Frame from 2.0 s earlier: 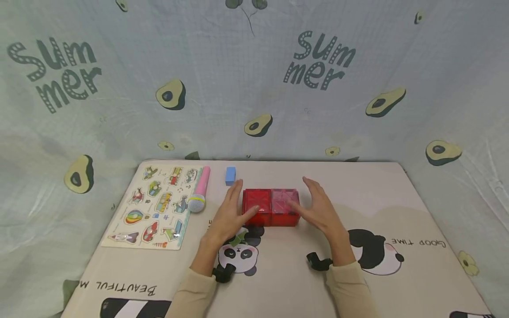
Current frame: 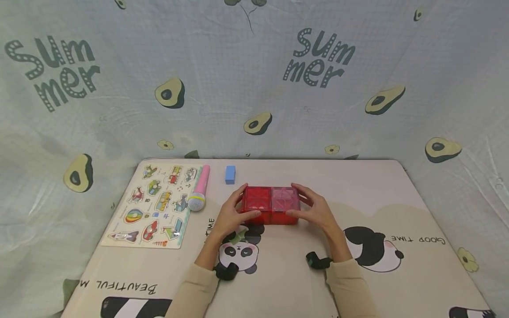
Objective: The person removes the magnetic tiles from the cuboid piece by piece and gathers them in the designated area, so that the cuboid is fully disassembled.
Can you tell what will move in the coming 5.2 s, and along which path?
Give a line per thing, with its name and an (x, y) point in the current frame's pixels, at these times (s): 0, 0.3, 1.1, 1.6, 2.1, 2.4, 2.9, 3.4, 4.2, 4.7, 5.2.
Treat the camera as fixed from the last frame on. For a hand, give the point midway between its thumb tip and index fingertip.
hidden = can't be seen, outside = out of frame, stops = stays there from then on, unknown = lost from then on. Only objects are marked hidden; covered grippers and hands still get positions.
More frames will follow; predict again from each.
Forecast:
pink square magnetic tile: (285, 199) (285, 198) (285, 197) (285, 197) (285, 196) (285, 196) (285, 196) (295, 179) (307, 168) (309, 167) (312, 169)
right hand: (287, 198) (286, 198) (286, 197) (287, 197) (287, 197) (288, 195) (290, 190) (300, 175) (310, 166) (313, 166) (316, 170)

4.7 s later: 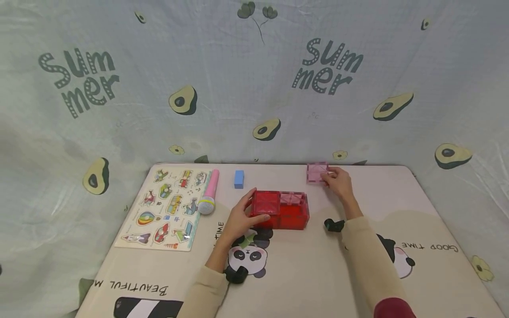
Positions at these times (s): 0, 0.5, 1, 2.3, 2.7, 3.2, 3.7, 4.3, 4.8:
right hand: (321, 171) (324, 175) (324, 175) (322, 170) (316, 172) (307, 181) (301, 192) (300, 198) (300, 198)

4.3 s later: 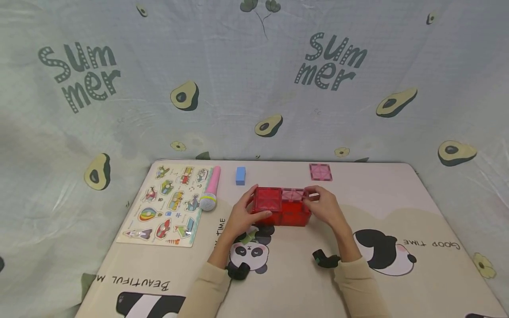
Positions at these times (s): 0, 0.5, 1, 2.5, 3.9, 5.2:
pink square magnetic tile: (308, 205) (308, 205) (309, 205) (314, 207) (340, 178) (349, 172)
right hand: (302, 195) (302, 195) (307, 195) (315, 207) (344, 179) (357, 174)

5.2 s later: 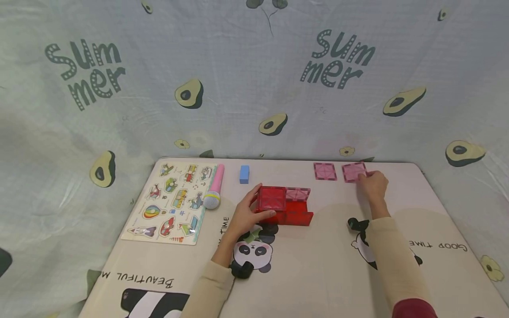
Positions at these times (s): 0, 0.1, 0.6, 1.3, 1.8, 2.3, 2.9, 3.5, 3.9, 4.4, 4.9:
right hand: (362, 174) (361, 175) (360, 176) (359, 177) (362, 175) (360, 167) (349, 166) (333, 173) (323, 182) (305, 201) (299, 215)

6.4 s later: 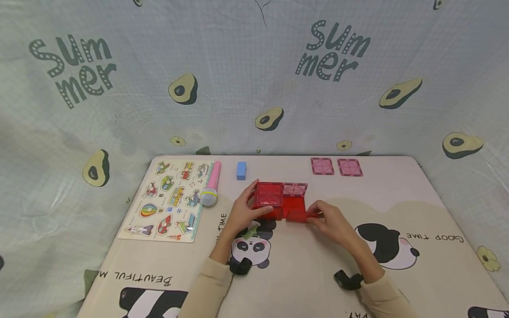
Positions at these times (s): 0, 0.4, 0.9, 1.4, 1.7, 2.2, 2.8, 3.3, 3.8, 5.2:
red square magnetic tile: (300, 216) (309, 212) (325, 203) (340, 194) (346, 189) (362, 179) (377, 168) (381, 165) (380, 167) (376, 168)
right hand: (304, 217) (309, 214) (325, 199) (341, 192) (349, 188) (365, 176) (382, 165) (388, 164) (387, 166) (381, 169)

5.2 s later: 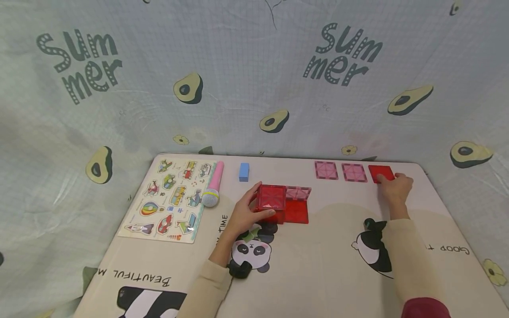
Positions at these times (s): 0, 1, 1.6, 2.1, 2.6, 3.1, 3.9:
right hand: (386, 175) (383, 166) (364, 166) (344, 169) (322, 175) (306, 183) (299, 193)

